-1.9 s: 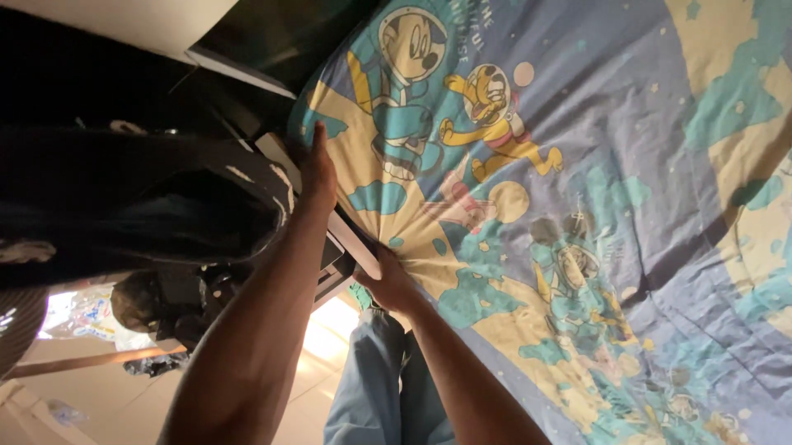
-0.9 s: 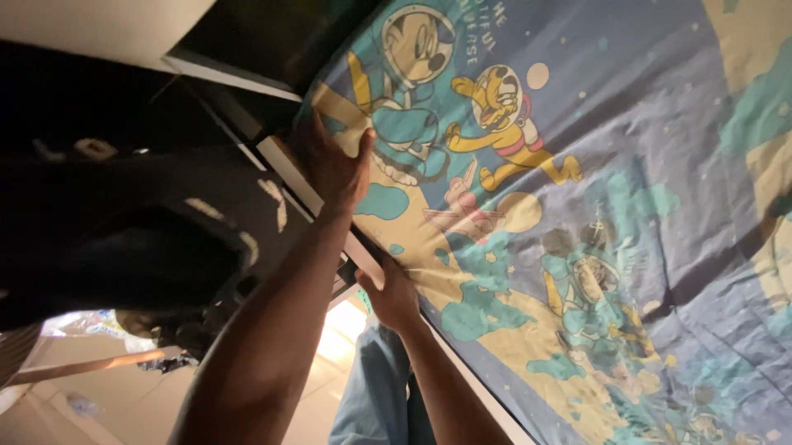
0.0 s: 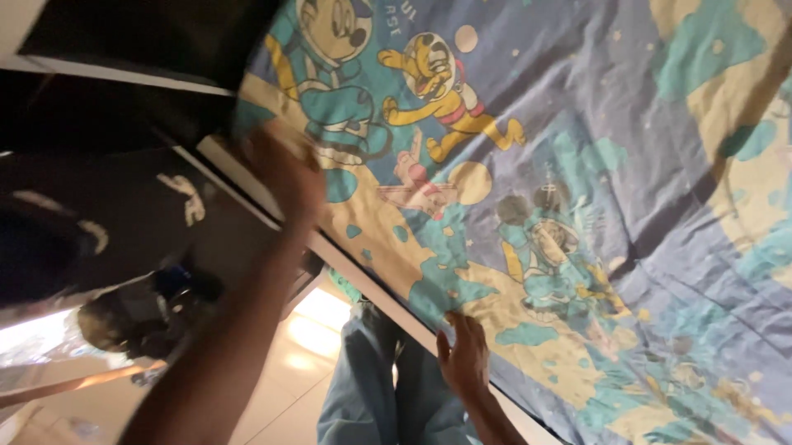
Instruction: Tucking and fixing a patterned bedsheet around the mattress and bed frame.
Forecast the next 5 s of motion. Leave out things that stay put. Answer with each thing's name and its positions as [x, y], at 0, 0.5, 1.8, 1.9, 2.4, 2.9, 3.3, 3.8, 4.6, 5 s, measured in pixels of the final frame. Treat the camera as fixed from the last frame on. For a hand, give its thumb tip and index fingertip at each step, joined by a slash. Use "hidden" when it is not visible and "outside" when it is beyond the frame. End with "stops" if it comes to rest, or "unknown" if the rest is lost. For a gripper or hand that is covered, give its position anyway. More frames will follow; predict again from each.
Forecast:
Mickey Mouse patterned bedsheet: [563, 185] [567, 202] [592, 227] [591, 229] [568, 244] [573, 260] [580, 281] [575, 305] [565, 303] [547, 292]
left hand: [309, 146]/[263, 127] [399, 325]/[401, 291] [406, 337]/[395, 298] [408, 336]/[397, 293] [407, 326]/[405, 314] [445, 371]/[460, 359] [480, 392]/[493, 374] [496, 418]/[493, 384] [482, 419]/[489, 377] [483, 401]/[500, 382]
right hand: [441, 332]/[448, 313] [418, 353]/[432, 321] [434, 354]/[456, 330] [445, 360]/[466, 335] [422, 362]/[453, 335] [441, 352]/[458, 327] [533, 378]/[544, 374] [518, 421]/[535, 408] [494, 422]/[527, 394] [491, 411]/[497, 375]

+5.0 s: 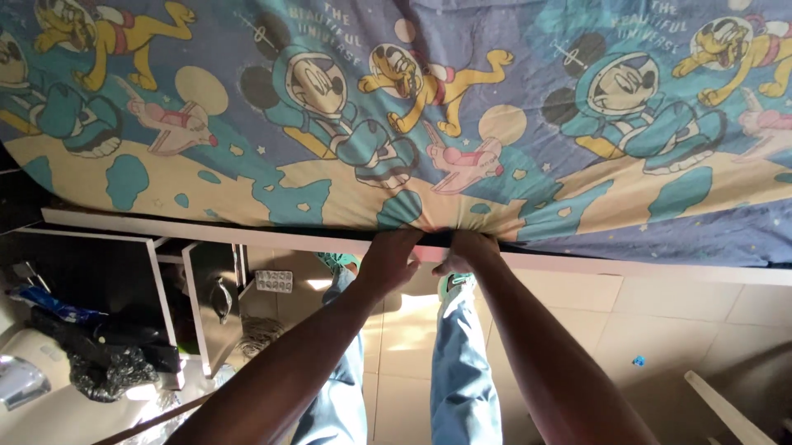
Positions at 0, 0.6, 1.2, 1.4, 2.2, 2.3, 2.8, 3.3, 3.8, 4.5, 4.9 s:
Mickey Mouse patterned bedsheet: [408, 124] [410, 114] [417, 86] [418, 81] [481, 86] [499, 88] [568, 84] [525, 95] [511, 96] [562, 105] [644, 111]
left hand: [419, 268]/[423, 240] [395, 270]/[384, 243] [408, 261]/[390, 240] [407, 261]/[388, 239] [535, 296]/[534, 258] [534, 288]/[543, 253] [562, 299]/[569, 246] [566, 304]/[557, 252] [567, 299]/[561, 249] [574, 293]/[565, 242] [600, 293]/[561, 245]
right hand: [440, 273]/[441, 238] [424, 275]/[451, 245] [460, 125]/[490, 67] [483, 123]/[521, 64] [636, 188]/[697, 158] [626, 216]/[655, 193] [600, 282]/[625, 245] [590, 291]/[595, 251] [595, 288]/[589, 252] [591, 288]/[586, 252] [647, 279]/[667, 247]

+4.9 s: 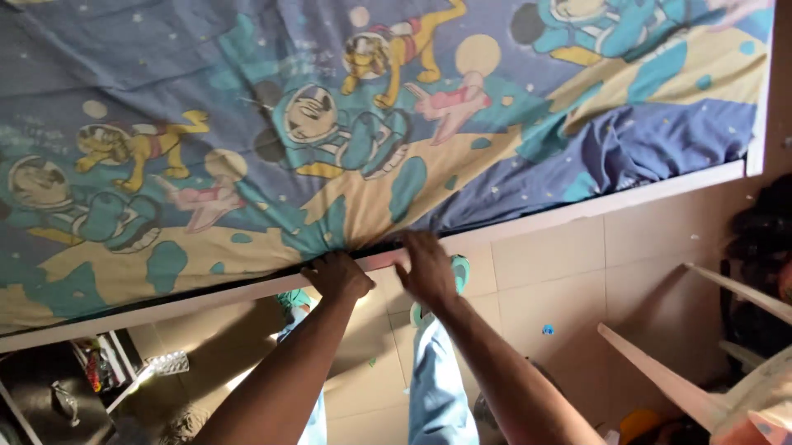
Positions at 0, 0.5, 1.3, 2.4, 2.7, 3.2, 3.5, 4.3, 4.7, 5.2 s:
Mickey Mouse patterned bedsheet: [334, 126] [348, 126] [341, 127] [395, 103] [412, 104] [418, 112] [405, 98] [395, 94] [403, 92] [424, 94]
left hand: [379, 288]/[339, 255] [449, 264]/[436, 243] [458, 278]/[437, 230] [456, 259]/[441, 243] [458, 254]/[450, 241] [458, 253]/[451, 237] [453, 255]/[445, 240] [529, 259]/[521, 209] [534, 258]/[520, 213] [545, 244]/[522, 204]
right hand: [398, 265]/[401, 232] [472, 228]/[487, 205] [475, 257]/[483, 218] [486, 236]/[496, 218] [553, 239]/[564, 199] [544, 240]/[551, 204] [543, 236]/[554, 201] [549, 239]/[554, 206] [552, 237]/[555, 206] [550, 235]/[553, 212]

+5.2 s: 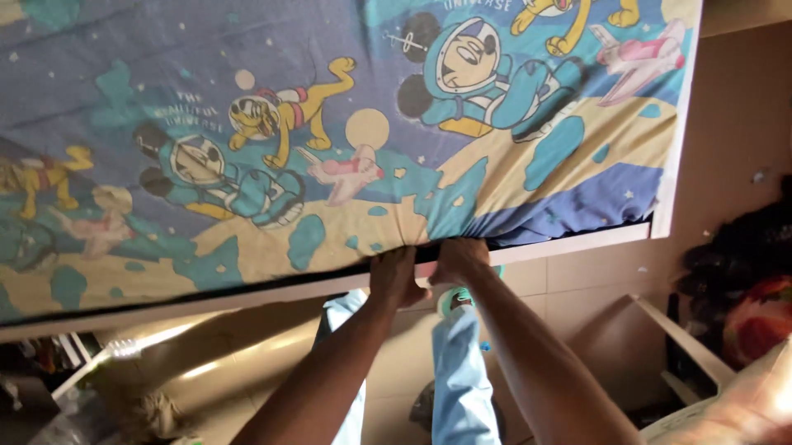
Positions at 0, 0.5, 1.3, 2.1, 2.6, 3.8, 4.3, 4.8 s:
Mickey Mouse patterned bedsheet: [316, 136] [361, 144] [386, 148] [367, 140] [353, 126] [435, 102] [407, 103] [386, 86]
left hand: [428, 294]/[412, 251] [448, 279]/[417, 252] [527, 257]/[523, 222] [552, 282]/[525, 240] [531, 269]/[535, 237] [516, 258]/[510, 246] [530, 282]/[512, 244] [569, 283]/[558, 237]
right hand: [434, 285]/[446, 260] [458, 278]/[455, 255] [578, 236]/[576, 230] [553, 243]/[560, 230] [542, 219]/[559, 228] [625, 240]/[631, 222] [606, 176]/[607, 203] [617, 171]/[595, 184]

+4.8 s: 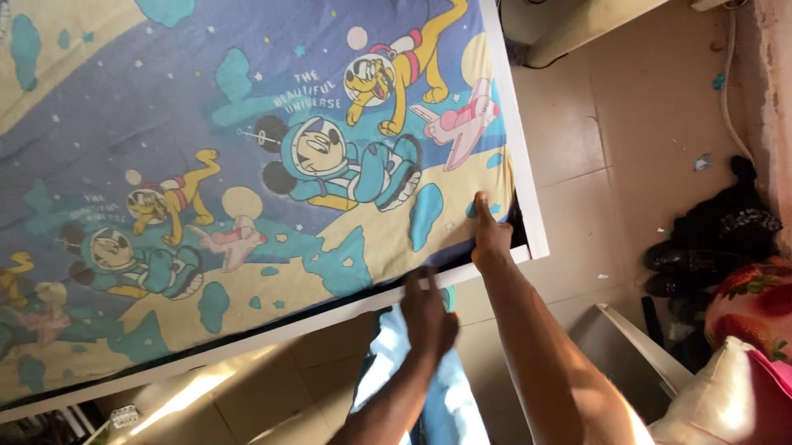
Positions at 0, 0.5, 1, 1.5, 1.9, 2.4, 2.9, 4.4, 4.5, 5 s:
Mickey Mouse patterned bedsheet: [235, 161] [231, 145] [250, 141] [247, 152] [283, 160] [302, 168] [306, 172] [329, 139] [341, 136] [355, 143]
left hand: [451, 311]/[432, 267] [485, 284]/[481, 247] [489, 304]/[484, 246] [495, 300]/[493, 246] [510, 291]/[489, 244] [517, 286]/[490, 236] [530, 263]/[498, 237] [561, 164]/[519, 160] [547, 161]/[513, 157] [557, 165]/[508, 153]
right hand: [482, 194]/[480, 206] [486, 222]/[507, 228] [456, 191]/[461, 203] [465, 195]/[473, 211] [469, 200]/[478, 201] [498, 240]/[497, 228] [550, 158]/[503, 131] [555, 149]/[504, 131] [553, 151]/[506, 133] [554, 144]/[507, 131]

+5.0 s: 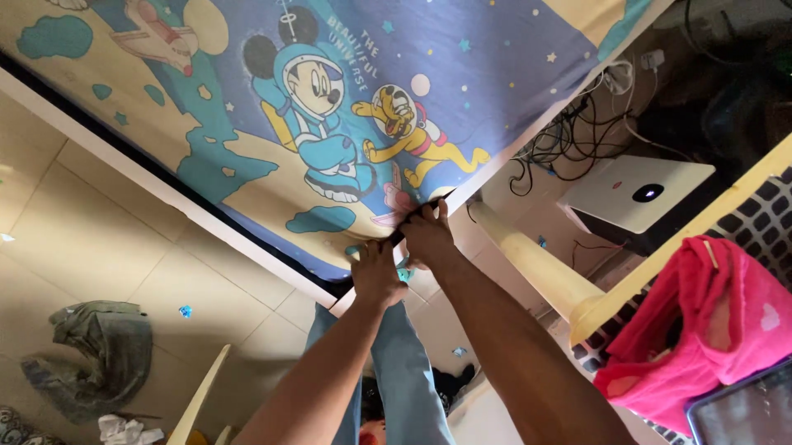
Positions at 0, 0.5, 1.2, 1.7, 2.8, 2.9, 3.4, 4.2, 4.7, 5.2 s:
Mickey Mouse patterned bedsheet: [328, 111] [320, 106] [331, 105] [358, 88] [351, 95] [360, 87] [351, 78] [356, 85] [351, 70] [350, 64]
left hand: [397, 283]/[389, 244] [394, 285]/[379, 243] [370, 291]/[357, 274] [391, 300]/[358, 274] [472, 239]/[447, 191] [475, 235]/[447, 186] [480, 224]/[450, 182] [488, 204]/[472, 170] [492, 211]/[471, 172] [496, 207]/[470, 167]
right hand: [411, 272]/[404, 233] [405, 273]/[400, 235] [381, 275]/[397, 230] [383, 267]/[402, 232] [496, 193]/[473, 165] [490, 197]/[469, 165] [489, 209]/[474, 167] [486, 188]/[474, 172] [571, 116]/[552, 83] [569, 153]/[540, 88]

